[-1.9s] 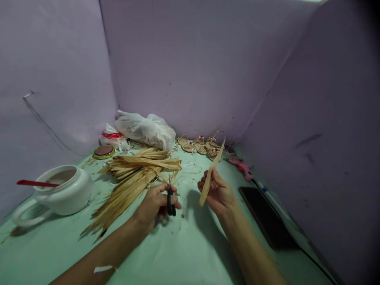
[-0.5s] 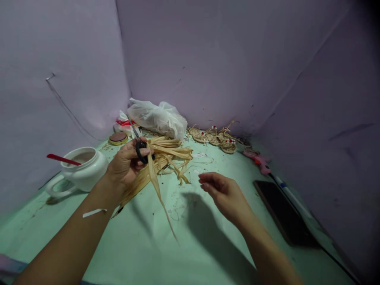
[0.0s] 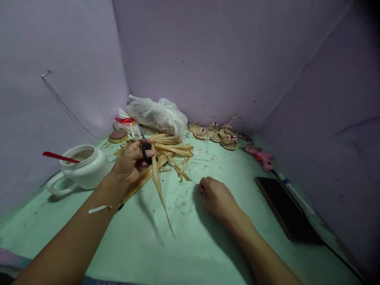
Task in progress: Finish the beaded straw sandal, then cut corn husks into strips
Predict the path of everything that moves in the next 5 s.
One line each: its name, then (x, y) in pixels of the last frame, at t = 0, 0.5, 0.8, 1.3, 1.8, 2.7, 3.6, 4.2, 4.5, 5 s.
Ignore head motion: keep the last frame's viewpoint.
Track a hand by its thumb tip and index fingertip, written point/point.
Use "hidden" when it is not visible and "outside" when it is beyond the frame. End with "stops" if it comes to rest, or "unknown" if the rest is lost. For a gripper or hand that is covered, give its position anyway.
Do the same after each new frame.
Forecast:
black-handled scissors: (145, 148) (82, 74) (142, 90) (188, 176) (190, 184) (192, 186) (162, 151) (172, 163) (184, 176) (189, 186)
bunch of dried corn husk strips: (157, 180) (116, 140) (161, 166) (220, 208) (220, 198) (208, 180) (206, 166) (227, 182) (227, 180) (227, 187)
narrow corn husk strip: hidden hidden hidden hidden hidden hidden (181, 168) (203, 176) (216, 194) (221, 193)
left hand: (155, 154)/(150, 142) (102, 98)/(107, 76) (160, 113)/(157, 94) (202, 179)/(190, 172) (187, 192)/(192, 192) (192, 199)/(197, 197) (166, 158)/(168, 150) (182, 164)/(178, 162) (192, 179)/(188, 174) (191, 197)/(193, 193)
right hand: (206, 191)/(201, 192) (206, 175)/(200, 178) (180, 191)/(176, 190) (199, 176)/(199, 186) (212, 168)/(207, 177) (204, 173)/(202, 185) (185, 169)/(179, 170) (224, 166)/(222, 169) (208, 176)/(203, 179) (207, 177)/(204, 181)

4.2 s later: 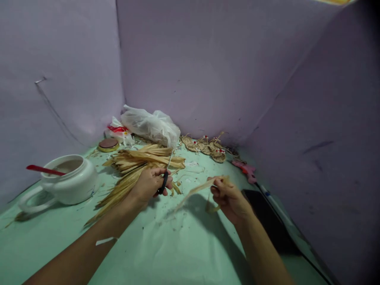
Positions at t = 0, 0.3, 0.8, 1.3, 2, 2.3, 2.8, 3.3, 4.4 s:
black-handled scissors: (166, 176) (177, 190) (182, 200) (181, 201) (152, 162) (153, 163) (168, 177) (179, 198) (175, 197)
bunch of dried corn husk strips: (218, 196) (218, 194) (218, 201) (217, 202) (204, 175) (194, 171) (211, 198) (209, 199) (211, 208)
narrow corn husk strip: (196, 190) (208, 208) (213, 207) hidden hidden hidden hidden hidden hidden
narrow corn husk strip: (176, 188) (176, 188) (176, 188) (176, 188) (176, 188) (168, 183) (206, 204) (205, 201) (207, 204)
left hand: (176, 177)/(171, 175) (186, 193)/(181, 187) (184, 212)/(186, 208) (181, 215)/(182, 214) (159, 166)/(157, 160) (159, 166)/(158, 160) (178, 183)/(175, 176) (185, 207)/(189, 199) (176, 209)/(184, 203)
right hand: (216, 181)/(213, 183) (201, 190)/(196, 193) (199, 191)/(196, 195) (197, 193)/(195, 197) (185, 186)/(176, 187) (174, 191)/(172, 193) (202, 179)/(203, 188) (199, 181)/(199, 186) (195, 189)/(201, 197)

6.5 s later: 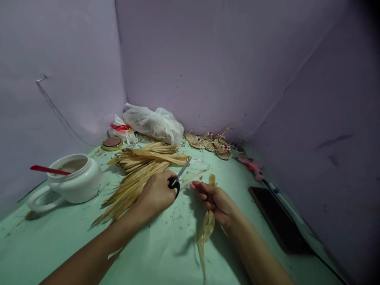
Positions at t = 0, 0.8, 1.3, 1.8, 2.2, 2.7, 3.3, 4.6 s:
black-handled scissors: (177, 180) (186, 194) (183, 190) (162, 157) (180, 145) (178, 169) (199, 190) (185, 193)
bunch of dried corn husk strips: (209, 218) (219, 213) (220, 218) (218, 210) (217, 212) (215, 213) (219, 200) (222, 213)
thin corn husk sliver: (195, 177) (215, 223) (217, 215) (231, 230) hidden hidden hidden hidden
wide dried corn husk: (172, 159) (172, 159) (172, 159) (175, 159) (182, 161) (179, 161) (214, 209) (224, 218)
left hand: (173, 189)/(178, 184) (181, 201)/(186, 201) (181, 200)/(186, 203) (160, 159)/(161, 151) (174, 153)/(178, 145) (171, 173)/(173, 170) (198, 202)/(199, 189) (179, 201)/(181, 201)
right hand: (199, 183)/(197, 182) (206, 181)/(205, 187) (203, 186)/(202, 193) (209, 178)/(218, 188) (214, 174)/(209, 176) (213, 176)/(211, 177) (203, 182)/(203, 186) (202, 186)/(209, 189)

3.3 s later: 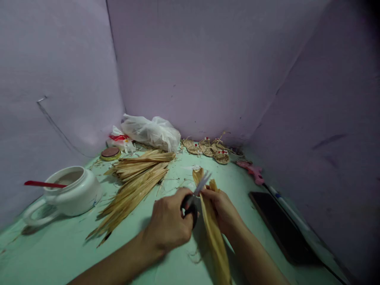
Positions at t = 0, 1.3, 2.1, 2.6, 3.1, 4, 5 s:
black-handled scissors: (193, 198) (180, 201) (180, 200) (180, 203) (179, 203) (157, 170) (142, 160)
bunch of dried corn husk strips: (214, 207) (216, 221) (221, 224) (222, 224) (223, 226) (219, 221) (206, 229)
wide dried corn husk: (210, 218) (218, 228) (226, 232) (228, 233) (230, 235) (227, 234) hidden
left hand: (192, 211)/(194, 197) (174, 210)/(176, 210) (176, 214)/(178, 215) (173, 218)/(180, 217) (174, 216)/(180, 216) (161, 175)/(161, 167) (141, 166)/(143, 159)
right hand: (198, 190)/(199, 193) (196, 193)/(204, 196) (197, 195)/(208, 202) (197, 200)/(207, 206) (195, 202)/(206, 209) (203, 186)/(203, 193) (189, 199)/(190, 198)

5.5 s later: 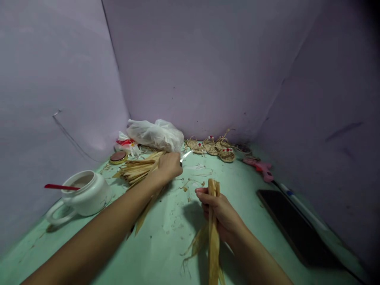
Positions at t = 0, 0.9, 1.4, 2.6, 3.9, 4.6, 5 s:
black-handled scissors: (181, 161) (174, 158) (160, 165) hidden (181, 193) (182, 203) (183, 204)
bunch of dried corn husk strips: (213, 226) (218, 227) (216, 230) (227, 224) (227, 231) (233, 232) (236, 234)
long dried corn husk: hidden hidden hidden hidden (238, 227) (257, 235) (262, 237)
left hand: (176, 168)/(177, 163) (176, 153)/(175, 148) (174, 165)/(160, 155) unknown
right hand: (196, 194)/(198, 192) (200, 193)/(201, 192) (198, 191)/(195, 190) (210, 185)/(213, 195) (207, 193)/(211, 194) (207, 193)/(215, 202) (209, 194)/(219, 201)

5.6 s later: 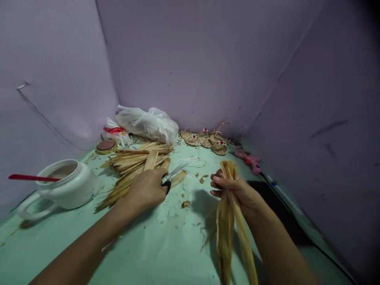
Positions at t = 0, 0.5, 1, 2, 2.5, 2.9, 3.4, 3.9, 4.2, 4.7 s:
black-handled scissors: (167, 180) (165, 175) (182, 193) (180, 195) (178, 194) (168, 181) (158, 168) (156, 163) (158, 167) (188, 190)
bunch of dried corn husk strips: (226, 215) (216, 218) (210, 218) (228, 216) (227, 214) (221, 206) (223, 208) (218, 217) (210, 226) (209, 228)
long dried corn husk: (241, 226) (226, 232) (221, 238) hidden hidden hidden hidden hidden hidden hidden
pale dried corn husk: (173, 181) (175, 178) (196, 187) (217, 220) (218, 218) (219, 229) (204, 209) (205, 233) hidden hidden
folded dried corn husk: hidden hidden (165, 171) (165, 171) (165, 171) (165, 171) (165, 171) (158, 174) (167, 197) (187, 220)
left hand: (163, 186)/(167, 181) (176, 180)/(173, 168) (192, 202)/(188, 192) (177, 206)/(177, 209) (176, 205)/(185, 202) unknown
right hand: (213, 178)/(221, 177) (203, 177)/(203, 174) (200, 175)/(197, 182) (200, 190)/(213, 193) (200, 184)/(212, 190) (200, 189)/(209, 193) (202, 182)/(209, 183) (199, 183)/(204, 185) (191, 184)/(195, 183) (191, 192)/(193, 187)

